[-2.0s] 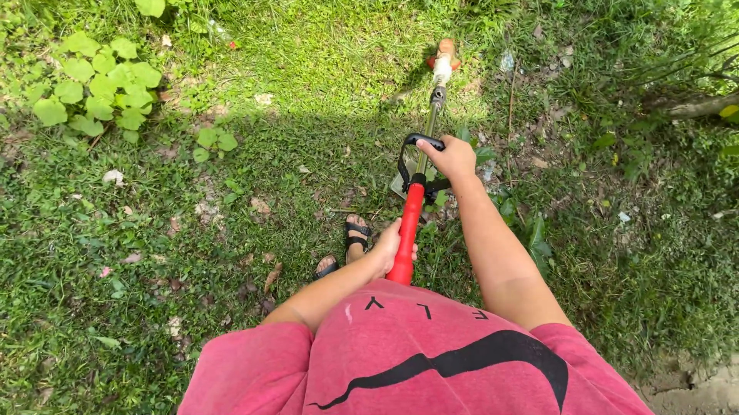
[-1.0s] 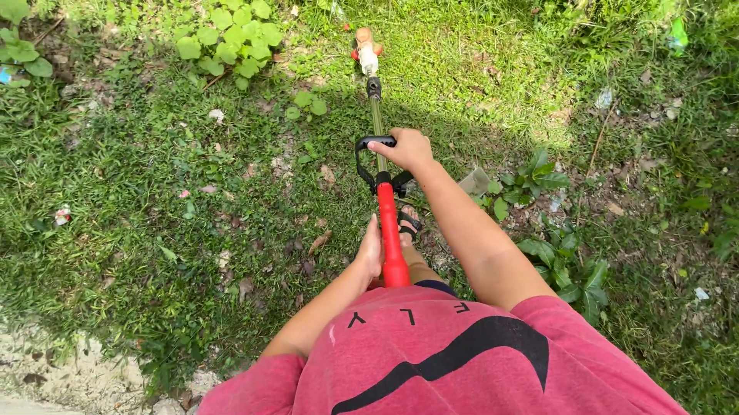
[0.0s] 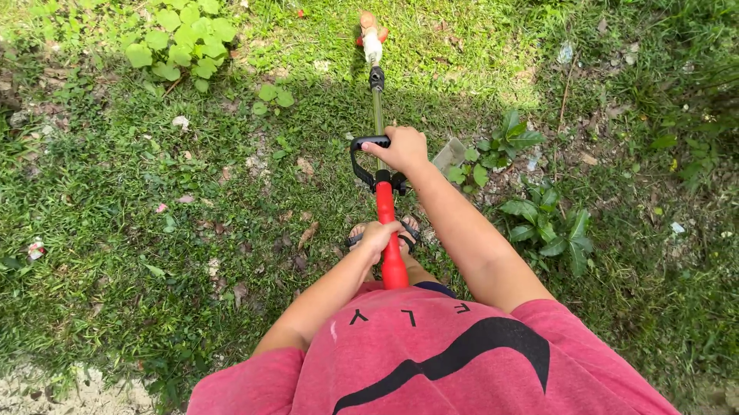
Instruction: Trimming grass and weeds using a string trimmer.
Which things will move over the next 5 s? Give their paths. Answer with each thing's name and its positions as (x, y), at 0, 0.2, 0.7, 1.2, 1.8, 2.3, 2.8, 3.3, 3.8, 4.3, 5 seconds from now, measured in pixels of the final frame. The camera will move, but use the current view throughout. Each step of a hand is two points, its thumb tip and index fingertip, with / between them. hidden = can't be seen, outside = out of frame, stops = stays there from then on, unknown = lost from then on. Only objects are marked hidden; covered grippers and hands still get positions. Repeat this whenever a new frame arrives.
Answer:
red-handled string trimmer: (383, 175) (396, 173) (442, 167) (505, 160) (495, 122) (413, 70) (360, 53) (422, 52) (475, 57) (439, 45) (347, 55)
left hand: (401, 226)/(401, 231) (412, 226)/(411, 230) (447, 220)/(446, 223) (495, 212)/(492, 215) (490, 175)/(489, 179) (427, 124)/(427, 125) (384, 110)/(384, 113) (430, 111)/(431, 116) (467, 114)/(465, 118) (443, 104)/(443, 108) (380, 106)/(382, 109)
right hand: (362, 149)/(389, 146) (380, 147)/(405, 144) (438, 135)/(459, 139) (514, 125)/(528, 133) (500, 83)/(515, 94) (402, 31)/(425, 37) (344, 18)/(368, 23) (415, 15)/(438, 23) (478, 12)/(498, 28) outside/(457, 14) (322, 17)/(344, 18)

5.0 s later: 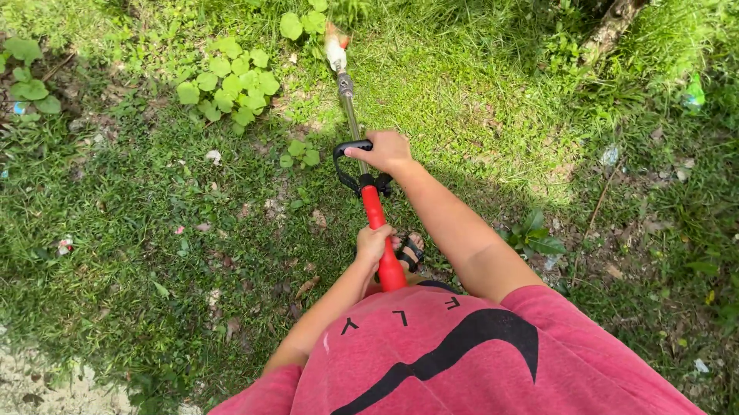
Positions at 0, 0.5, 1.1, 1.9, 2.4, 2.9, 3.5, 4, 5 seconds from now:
red-handled string trimmer: (366, 180) (412, 174) (494, 177) (385, 116) (390, 107) (460, 128) (422, 106) (362, 89) (491, 180)
left hand: (390, 228)/(392, 230) (426, 228)/(424, 229) (482, 229)/(482, 232) (399, 172)/(400, 176) (400, 165)/(400, 166) (445, 182)/(443, 186) (419, 164)/(417, 166) (375, 148)/(375, 151) (463, 226)/(459, 229)
right hand: (345, 153)/(370, 148) (400, 145)/(425, 148) (498, 142)/(518, 152) (374, 78)/(400, 85) (384, 68)/(408, 78) (467, 91)/(490, 107) (424, 64)/(447, 80) (350, 51)/(377, 62) (510, 145)/(522, 167)

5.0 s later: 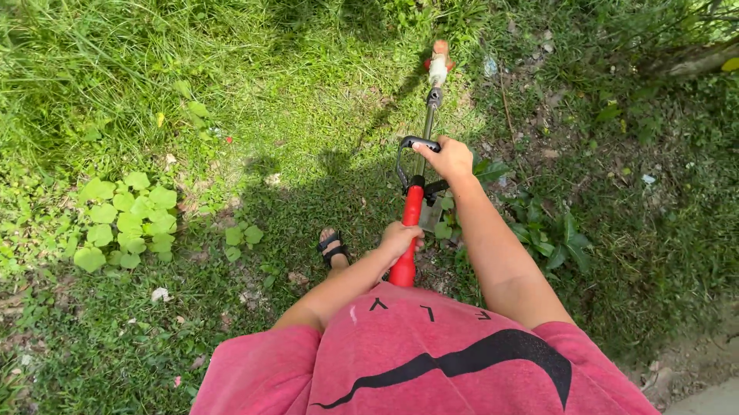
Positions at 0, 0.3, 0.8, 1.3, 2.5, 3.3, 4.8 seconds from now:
red-handled string trimmer: (418, 181) (415, 181) (329, 171) (254, 182) (223, 162) (214, 133) (151, 214)
left hand: (422, 231)/(421, 235) (419, 232)/(418, 235) (356, 219)/(357, 221) (304, 219)/(303, 220) (284, 184)/(288, 185) (279, 157)/(282, 158) (225, 231)/(229, 231)
right hand: (414, 147)/(435, 154) (411, 148)/(433, 153) (307, 141)/(336, 136) (218, 160)/(249, 147) (174, 153)/(197, 131) (164, 124)/(188, 104) (92, 214)/(119, 186)

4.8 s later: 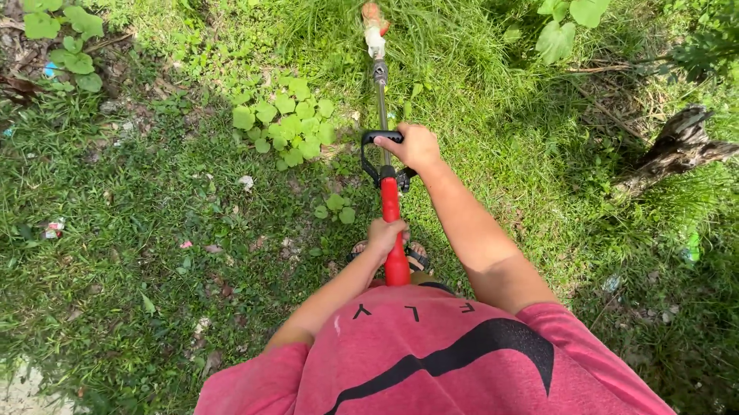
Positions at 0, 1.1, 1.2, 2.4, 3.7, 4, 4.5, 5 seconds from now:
red-handled string trimmer: (388, 172) (468, 202) (463, 197) (453, 139) (418, 175) (438, 165) (512, 113) (517, 97)
left hand: (405, 225)/(406, 227) (454, 254)/(451, 252) (451, 251)/(449, 250) (467, 191)/(465, 193) (440, 223)/(440, 225) (456, 213)/(456, 215) (523, 163)/(520, 165) (530, 146)/(529, 149)
right hand: (374, 143)/(399, 141) (478, 170)/(497, 180) (474, 165)/(492, 177) (447, 107)/(464, 107) (405, 148)/(427, 142) (429, 136)/(452, 135) (510, 79)/(521, 76) (513, 63)/(529, 64)

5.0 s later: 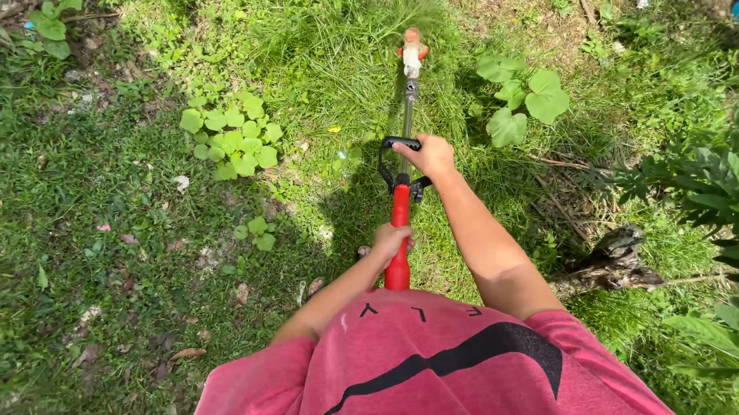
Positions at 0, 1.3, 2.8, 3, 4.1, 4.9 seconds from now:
red-handled string trimmer: (403, 179) (392, 209) (305, 230) (323, 234) (291, 248) (349, 213)
left hand: (411, 231)/(410, 233) (398, 262)/(398, 265) (327, 282)/(329, 284) (339, 287)/(341, 283) (312, 296)/(316, 294) (363, 266)/(360, 266)
right hand: (394, 147)/(418, 150) (382, 179)/(408, 183) (281, 206)/(312, 201) (305, 208)/(335, 208) (265, 223)/(297, 218) (331, 185)/(359, 185)

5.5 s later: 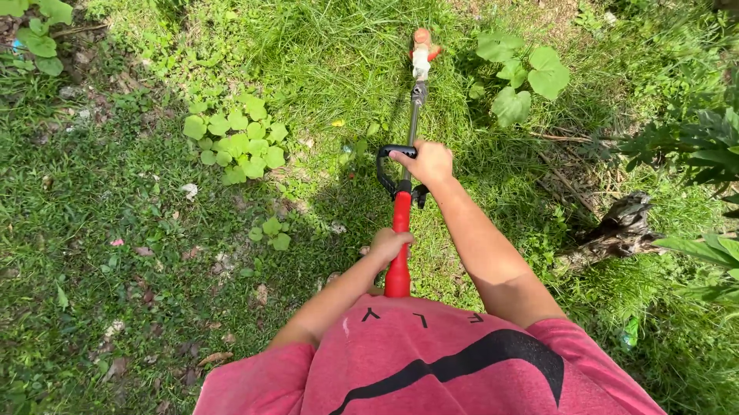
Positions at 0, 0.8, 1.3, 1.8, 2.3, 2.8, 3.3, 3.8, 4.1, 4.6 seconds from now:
red-handled string trimmer: (404, 186) (343, 184) (374, 180) (418, 176) (373, 178) (330, 178) (348, 166) (353, 169) (336, 183) (346, 192)
left hand: (412, 239)/(408, 242) (370, 233)/(369, 236) (393, 231)/(393, 236) (422, 229)/(421, 231) (390, 227)/(390, 230) (361, 221)/(365, 223) (378, 212)/(379, 214) (382, 214)/(383, 216) (371, 224)/(372, 227) (375, 238)/(377, 243)
right hand: (389, 156)/(414, 157) (319, 161)/(344, 157) (358, 151)/(380, 148) (409, 145)/(432, 148) (357, 148)/(381, 147) (305, 154)/(327, 146) (326, 143)/(347, 136) (330, 144)/(353, 137) (310, 161)/(333, 154) (323, 169)/(346, 160)

